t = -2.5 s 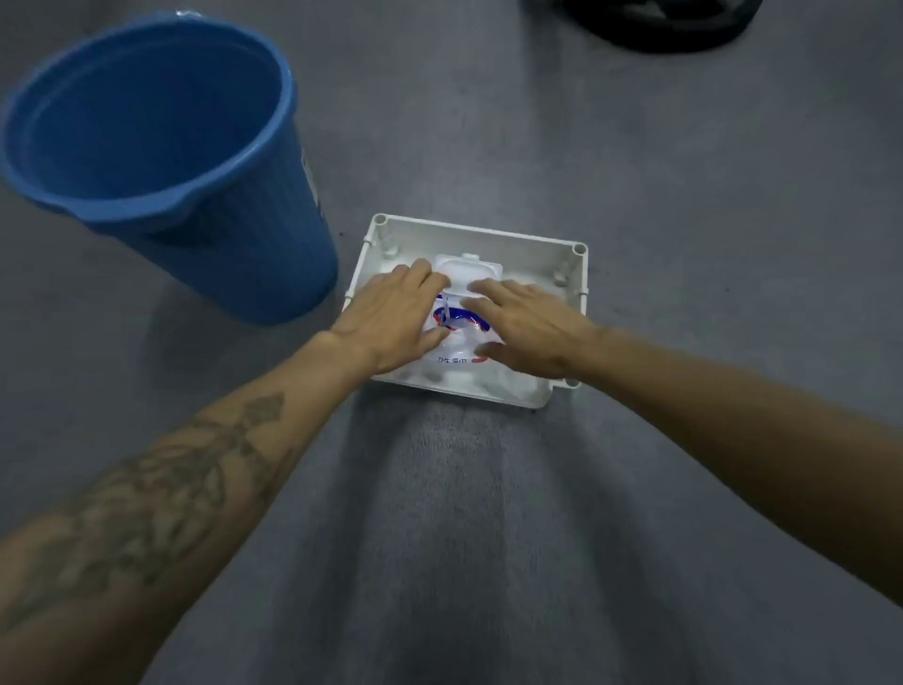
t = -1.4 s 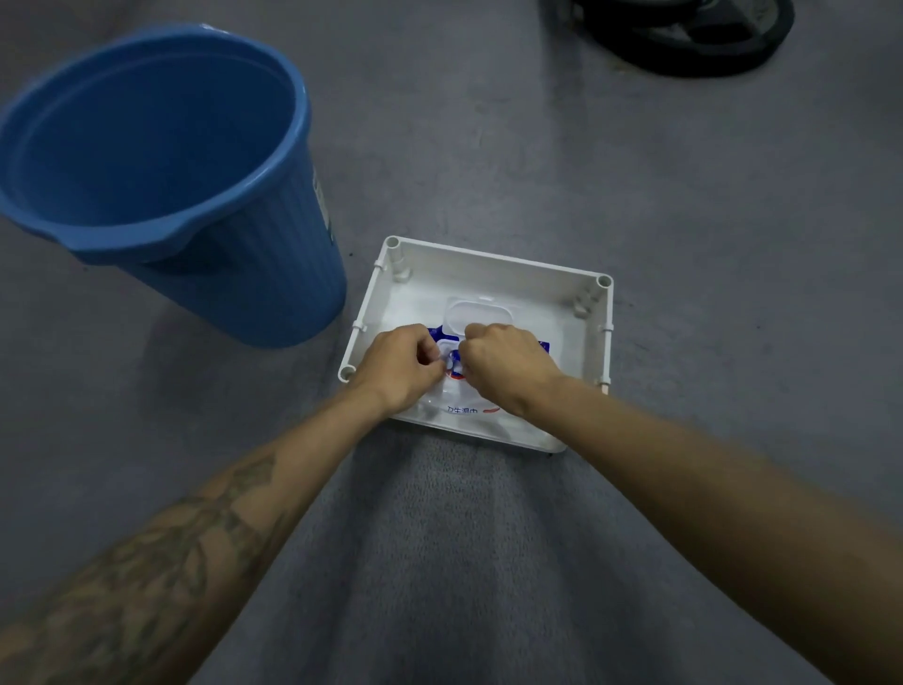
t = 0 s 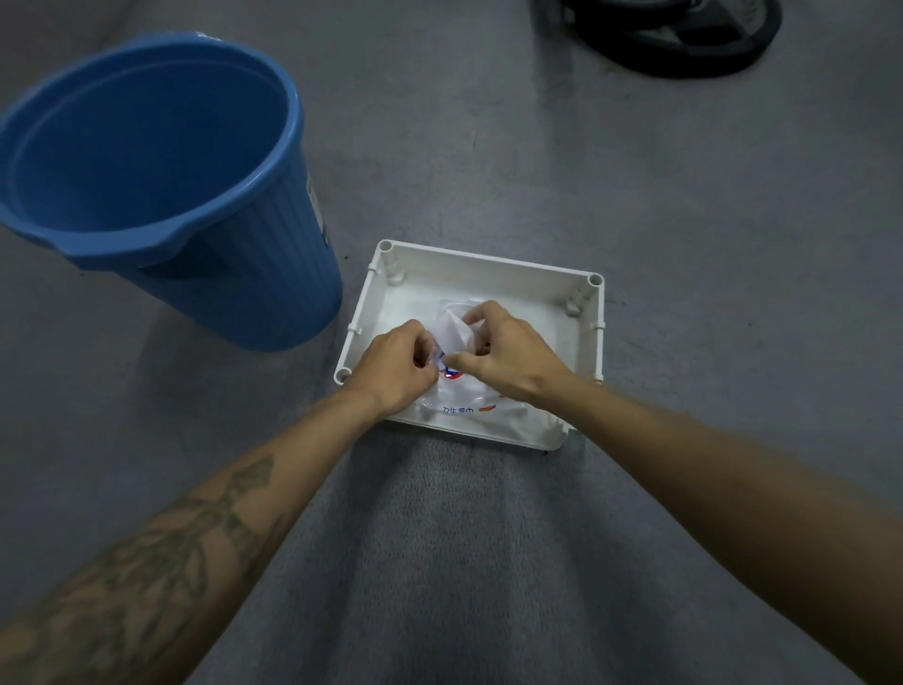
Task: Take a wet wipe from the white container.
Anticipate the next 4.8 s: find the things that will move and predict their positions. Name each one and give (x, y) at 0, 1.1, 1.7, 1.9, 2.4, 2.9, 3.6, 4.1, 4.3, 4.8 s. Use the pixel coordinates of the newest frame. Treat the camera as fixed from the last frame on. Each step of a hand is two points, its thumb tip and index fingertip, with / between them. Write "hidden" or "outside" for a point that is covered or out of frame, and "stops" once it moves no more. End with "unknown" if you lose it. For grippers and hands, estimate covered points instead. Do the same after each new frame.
white wet wipe: (457, 333) (493, 328) (468, 338) (468, 339) (464, 336) (472, 339) (486, 311) (469, 332) (467, 336) (499, 263)
left hand: (435, 365)/(432, 357) (475, 314)/(480, 328) (449, 306)/(455, 319) (452, 302)/(453, 311) (449, 296)/(454, 306) (470, 325)/(462, 300) (420, 312)/(424, 284) (406, 345)/(424, 271) (404, 341)/(434, 294) (431, 331)/(408, 221)
right hand: (447, 357)/(466, 329) (503, 284)/(498, 300) (474, 312)/(474, 308) (475, 313)/(473, 307) (519, 298)/(505, 301) (492, 306)/(481, 315) (563, 280)/(549, 286) (533, 317)/(497, 300) (518, 330)/(492, 287) (505, 349)/(490, 247)

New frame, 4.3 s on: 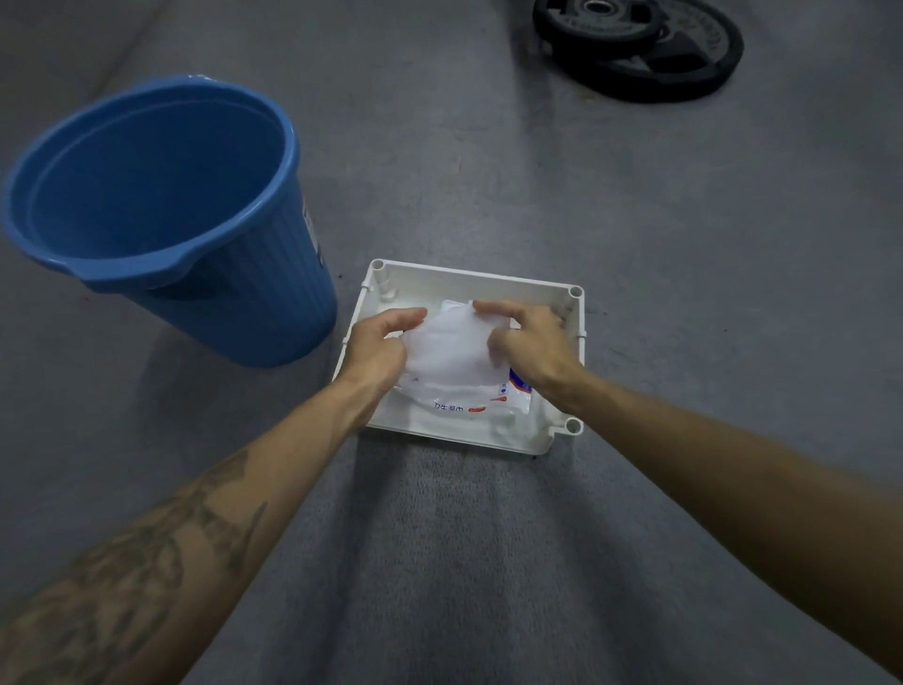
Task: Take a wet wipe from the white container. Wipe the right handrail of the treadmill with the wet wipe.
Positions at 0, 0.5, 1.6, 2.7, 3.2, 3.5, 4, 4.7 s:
white wet wipe: (454, 349) (478, 280) hidden hidden hidden hidden hidden hidden
left hand: (394, 355)/(422, 310) (417, 343)/(394, 243) unknown
right hand: (502, 342)/(476, 302) (485, 358)/(469, 265) unknown

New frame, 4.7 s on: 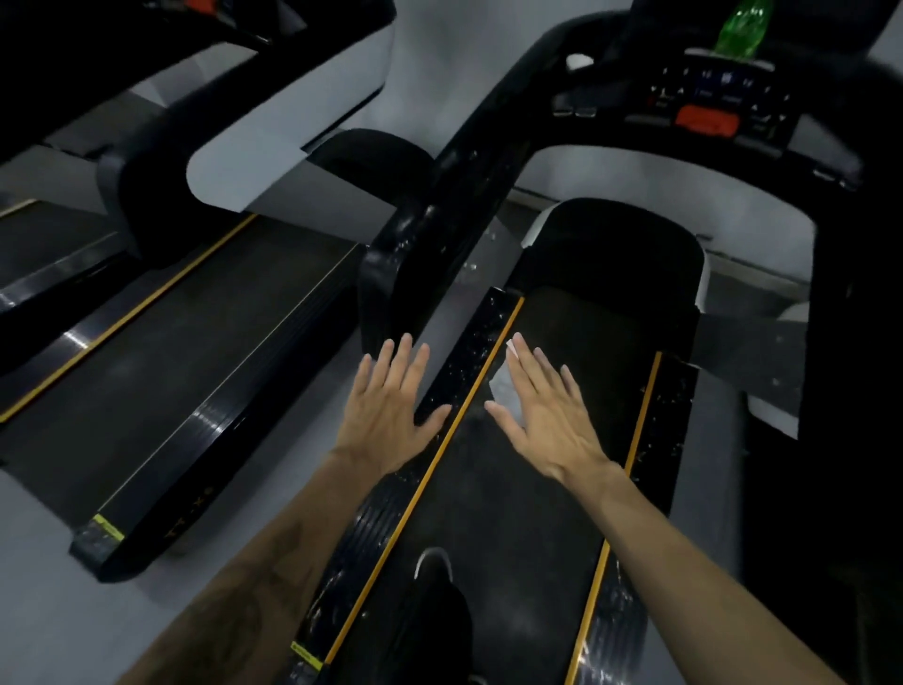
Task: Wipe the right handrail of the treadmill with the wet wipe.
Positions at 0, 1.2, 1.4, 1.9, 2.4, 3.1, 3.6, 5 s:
white wet wipe: (506, 387) (536, 64) (527, 17) (510, 83) (502, 93) (490, 100) (496, 97) (489, 102)
left hand: (446, 403)/(419, 342) (513, 105)/(480, 82) (511, 101)/(478, 82) (505, 115)/(469, 107) (503, 122)/(464, 114) (503, 120)/(465, 114) (502, 123)/(461, 120) (490, 135)/(445, 134)
right hand: (493, 399)/(515, 343) (537, 64)/(536, 28) (524, 52)/(519, 12) (508, 87)/(495, 92) (497, 100)/(482, 98) (483, 102)/(473, 110) (488, 104)/(477, 110) (482, 107)/(468, 112)

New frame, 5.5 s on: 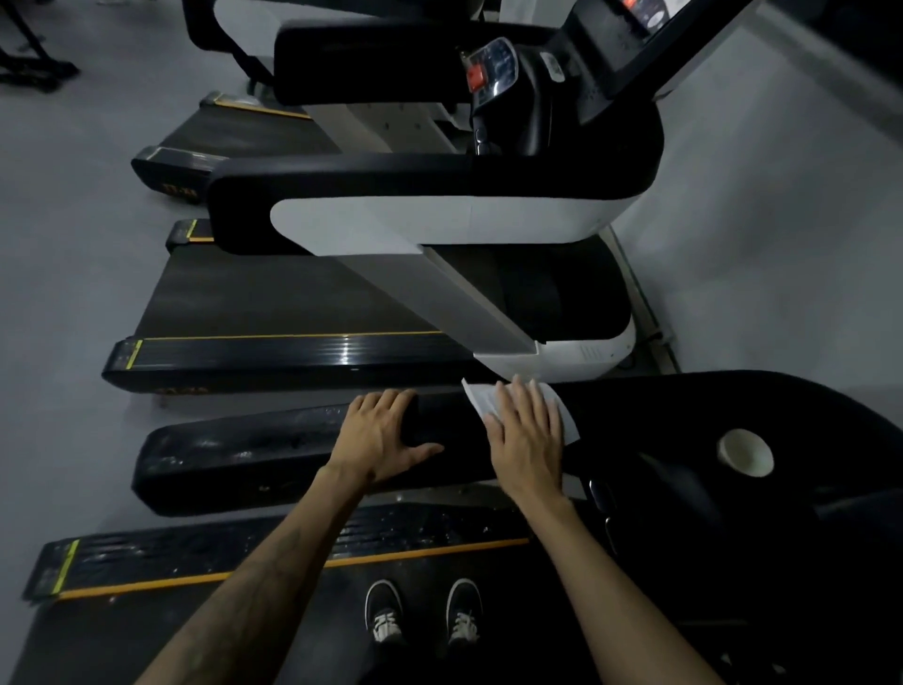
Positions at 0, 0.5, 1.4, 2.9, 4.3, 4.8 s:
white wet wipe: (521, 410) (512, 411) (534, 410) (526, 411) (482, 405) (497, 396)
right hand: (493, 414)/(503, 385) (476, 440)/(493, 399) (506, 422)/(525, 392) (492, 433)/(520, 402) (453, 415)/(451, 385) (467, 394)/(472, 389)

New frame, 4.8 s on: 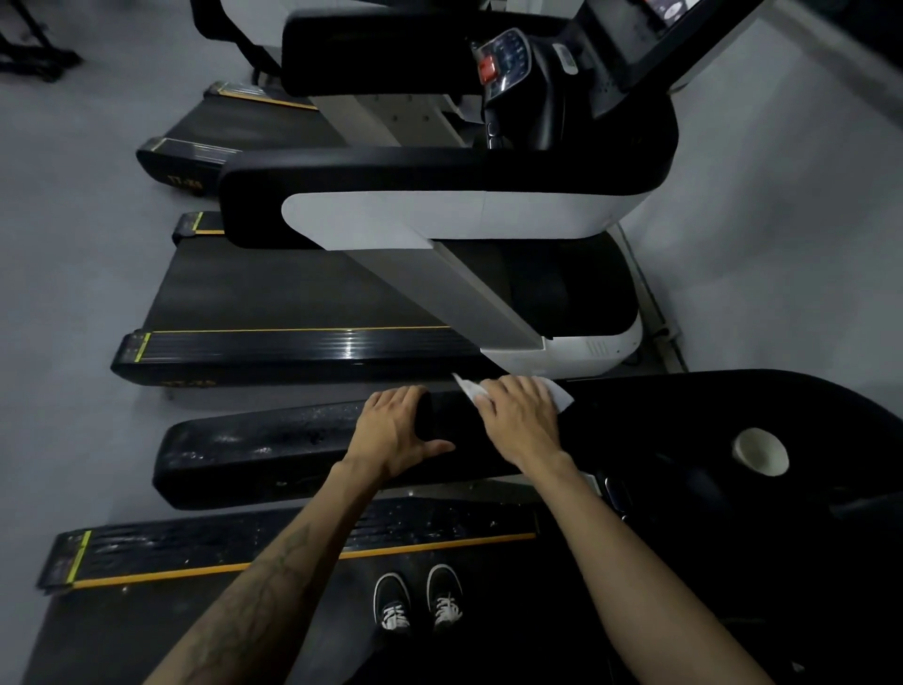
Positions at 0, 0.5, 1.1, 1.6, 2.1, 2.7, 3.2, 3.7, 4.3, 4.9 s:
white wet wipe: (514, 394) (518, 392) (480, 395) (462, 399) (452, 400) (468, 400) (457, 410) (440, 420) (451, 422) (411, 425)
left hand: (452, 440)/(427, 389) (439, 441)/(416, 382) (420, 446)/(391, 393) (420, 444)/(391, 391) (399, 450)/(375, 388) (378, 450)/(357, 393) (379, 449)/(357, 393) (380, 450)/(357, 394) (379, 450)/(356, 393) (316, 454)/(294, 392)
right hand: (483, 392)/(487, 388) (487, 387)/(491, 390) (446, 391)/(448, 394) (434, 404)/(432, 393) (427, 411)/(426, 394) (435, 395)/(441, 391) (419, 407)/(428, 385) (407, 448)/(416, 407) (429, 456)/(441, 412) (367, 460)/(386, 412)

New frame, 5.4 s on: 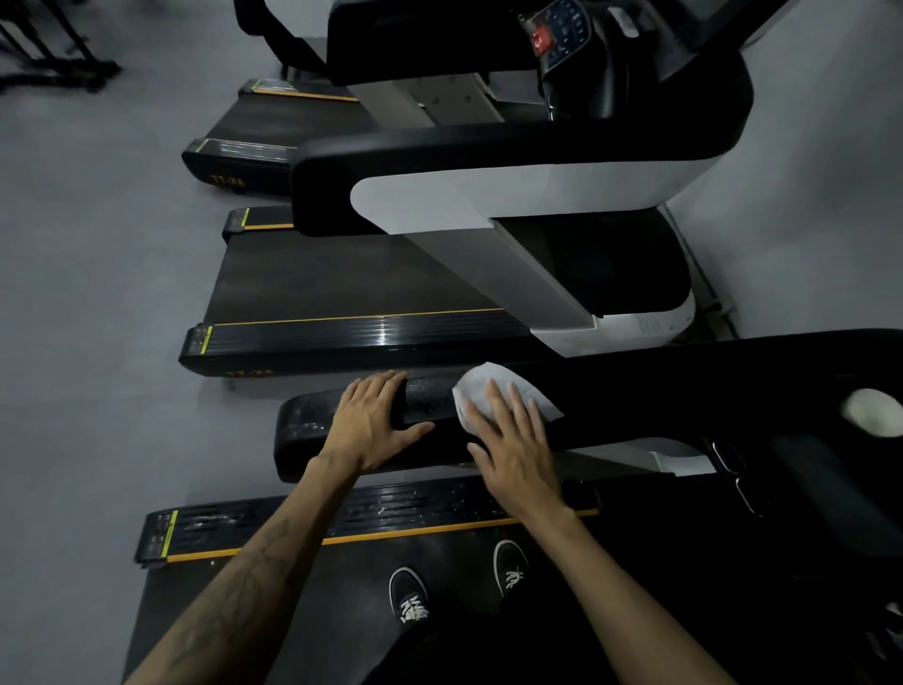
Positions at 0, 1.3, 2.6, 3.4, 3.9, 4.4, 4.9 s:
white wet wipe: (502, 397) (484, 388) (468, 379) (462, 386) (449, 388) (438, 388) (429, 397)
left hand: (431, 419)/(402, 368) (426, 420)/(400, 370) (413, 411)/(391, 366) (380, 431)/(353, 379) stops
right hand: (476, 444)/(473, 397) (449, 402)/(454, 365) (437, 393)/(435, 369) (411, 381)/(430, 373) (393, 390)/(419, 376) (390, 391)/(409, 375) (378, 421)/(390, 378)

